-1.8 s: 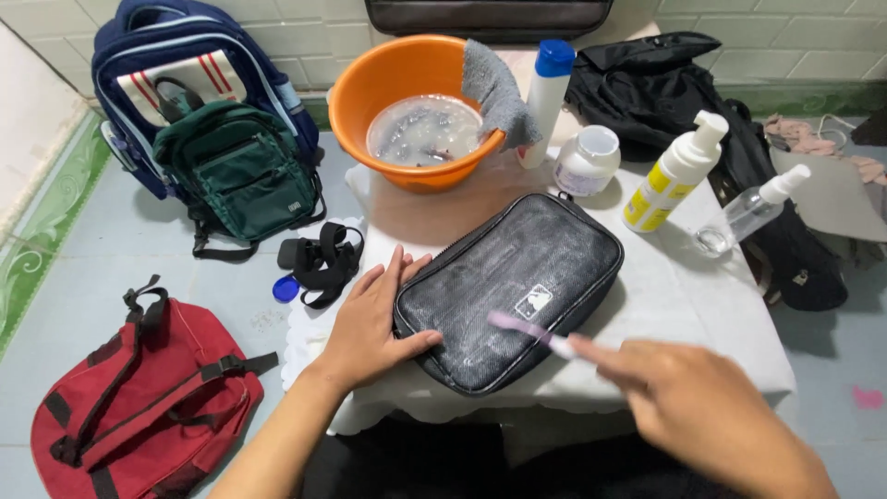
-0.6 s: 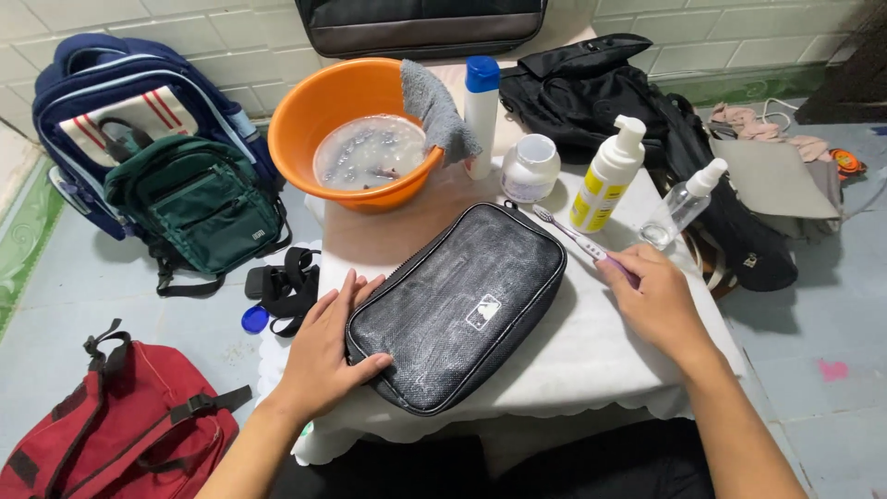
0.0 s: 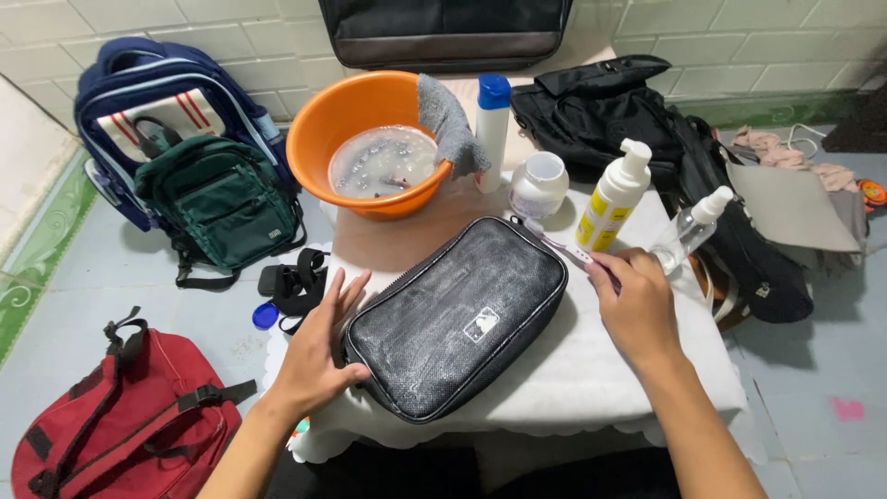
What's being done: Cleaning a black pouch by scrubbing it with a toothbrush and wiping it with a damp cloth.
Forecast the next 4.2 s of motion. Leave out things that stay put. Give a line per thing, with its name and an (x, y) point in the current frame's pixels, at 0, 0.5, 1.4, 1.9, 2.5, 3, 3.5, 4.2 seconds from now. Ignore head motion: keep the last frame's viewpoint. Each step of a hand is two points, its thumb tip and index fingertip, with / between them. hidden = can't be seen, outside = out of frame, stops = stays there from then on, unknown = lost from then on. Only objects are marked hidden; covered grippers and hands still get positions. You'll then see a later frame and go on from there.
purple and white toothbrush: (574, 254) (577, 254) (585, 278) (585, 278) hidden hidden hidden hidden
small gray and pink cloth: hidden (354, 152) (353, 95) (376, 120) (367, 114) (380, 110) (386, 124) (385, 128)
left hand: (379, 376)/(345, 269) (357, 149)/(364, 134) (331, 54)/(325, 63) (352, 72)/(346, 76) (350, 64)/(348, 63) (365, 105)/(366, 89) (373, 135)/(369, 124) (362, 141)/(365, 136)
right hand: (593, 269)/(595, 257) (592, 261)/(599, 261) (728, 240)/(639, 262) (643, 190)/(593, 229) (435, 174)/(441, 103) (390, 127)/(385, 110) (379, 117)/(400, 134) (394, 133)/(401, 146)

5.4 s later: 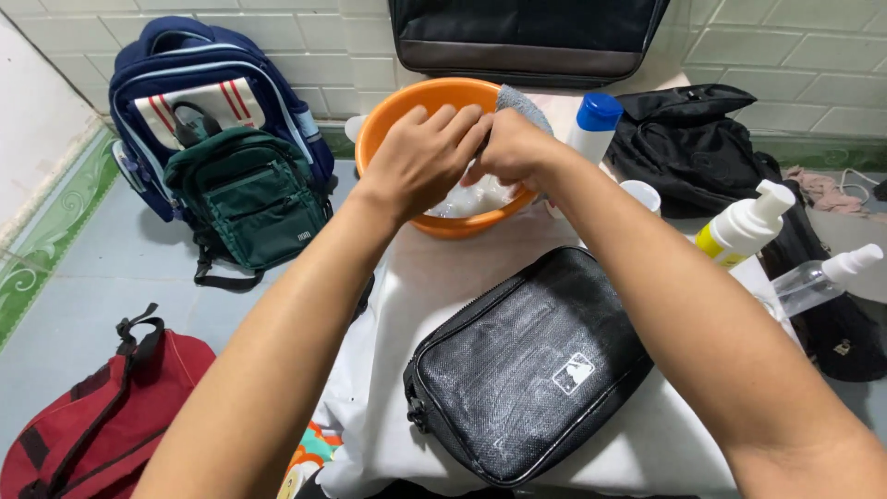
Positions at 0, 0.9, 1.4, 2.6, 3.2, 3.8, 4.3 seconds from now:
small gray and pink cloth: hidden (461, 110) (456, 87) (503, 92) (502, 107) (510, 103) (485, 130)
left hand: (468, 145)/(485, 106) (462, 114)/(463, 141) (452, 86)/(463, 123) (462, 124)/(467, 117) (596, 375)/(587, 355) (488, 145)/(508, 95) (467, 138)/(468, 137)
right hand: (468, 182)/(469, 163) (467, 112)/(482, 106) (461, 107)/(457, 77) (492, 114)/(496, 86) (480, 127)/(490, 108) (490, 158)/(491, 138) (486, 150)/(486, 158)

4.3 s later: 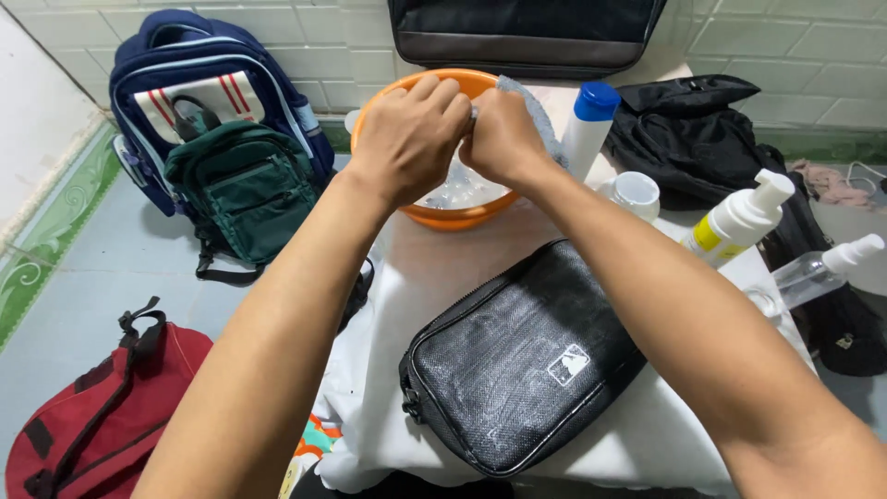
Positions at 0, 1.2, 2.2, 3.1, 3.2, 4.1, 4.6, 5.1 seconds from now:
black leather pouch with white logo: (523, 358) (523, 358) (532, 344) (541, 337) stops
small gray and pink cloth: (473, 114) (528, 92) (608, 294) (498, 414) (501, 399) (596, 298) (578, 287) (578, 293)
left hand: (453, 122)/(455, 120) (478, 167)/(473, 96) (491, 429)/(437, 316) (503, 454)/(433, 317) (508, 463)/(429, 316) (510, 448)/(435, 317) stops
right hand: (475, 135)/(475, 142) (533, 101)/(537, 62) (598, 324)/(590, 299) (499, 427)/(484, 400) (516, 413)/(489, 387) (627, 320)/(606, 305) (619, 314)/(591, 300) (625, 320)/(595, 309)

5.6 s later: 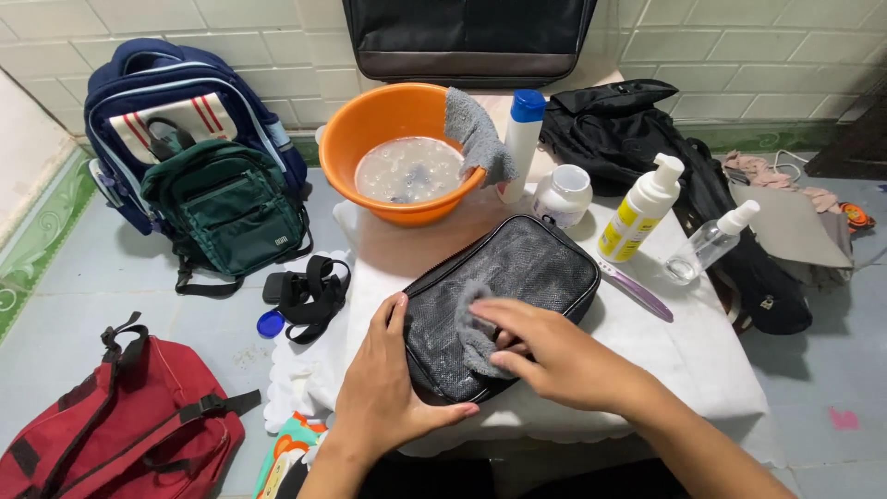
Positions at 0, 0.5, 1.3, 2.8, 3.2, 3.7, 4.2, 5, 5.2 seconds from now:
small gray and pink cloth: (481, 334) (520, 266) (533, 255) (496, 321) (438, 345) (428, 349) (480, 334) (463, 350) (531, 278)
right hand: (501, 361)/(472, 311) (520, 291)/(508, 280) (550, 279)/(530, 270) (510, 329)/(491, 311) (460, 374)/(441, 357) (430, 408)/(423, 387) (521, 369)/(493, 361) (495, 397)/(474, 389) (559, 311)/(540, 302)

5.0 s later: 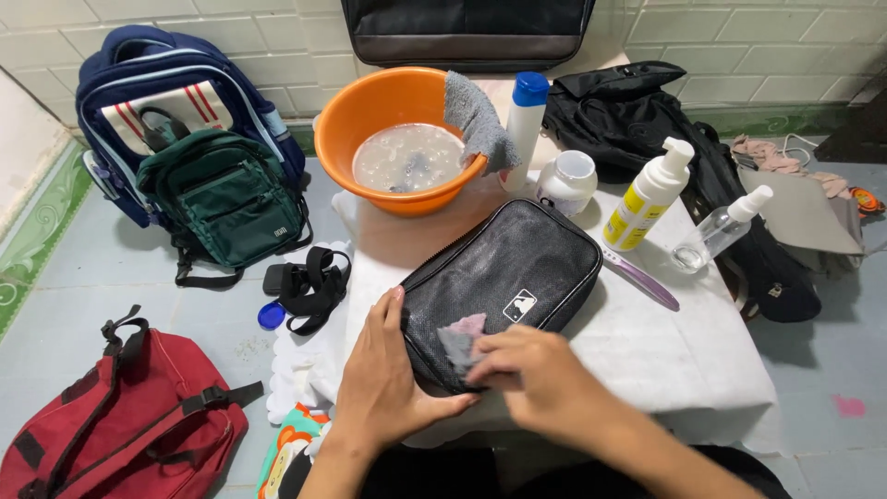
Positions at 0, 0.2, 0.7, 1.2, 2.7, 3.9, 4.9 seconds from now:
small gray and pink cloth: (464, 342) (534, 268) (479, 311) (468, 336) (472, 328) (527, 249) (414, 307)
right hand: (497, 390)/(476, 383) (563, 302)/(543, 293) (502, 349)/(486, 346) (463, 306)/(479, 302) (473, 354)/(467, 295) (553, 250)/(541, 245) (424, 323)/(416, 323)

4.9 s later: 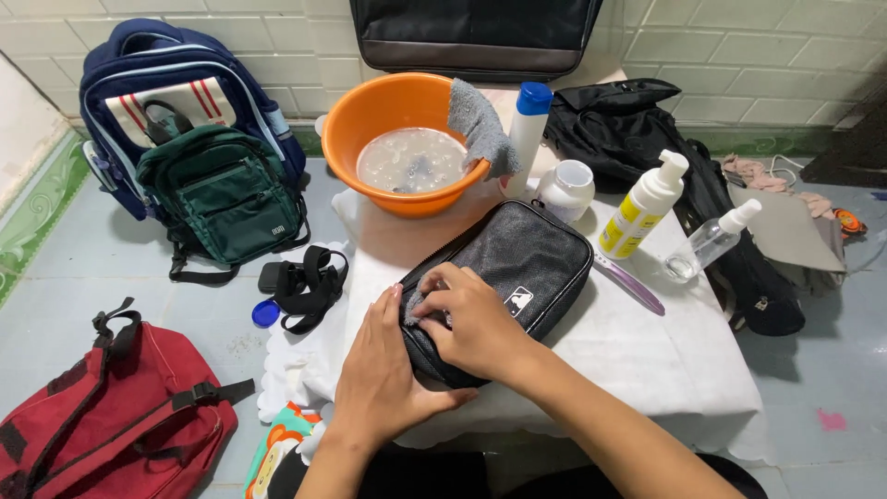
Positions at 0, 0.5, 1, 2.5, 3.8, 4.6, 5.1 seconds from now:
small gray and pink cloth: (419, 306) (418, 309) hidden (440, 278) (566, 314) (622, 322) (614, 322)
left hand: (473, 394)/(393, 287) (483, 398)/(398, 287) (482, 390)/(397, 284) (481, 390)/(399, 288) (487, 391)/(387, 285) (467, 386)/(430, 328) (473, 392)/(415, 291)
right hand: (428, 323)/(421, 322) (420, 315)/(418, 310) (510, 227)/(504, 228) (455, 279)/(449, 266) (596, 346)/(582, 330) (642, 323)/(636, 270) (634, 323)/(625, 277)

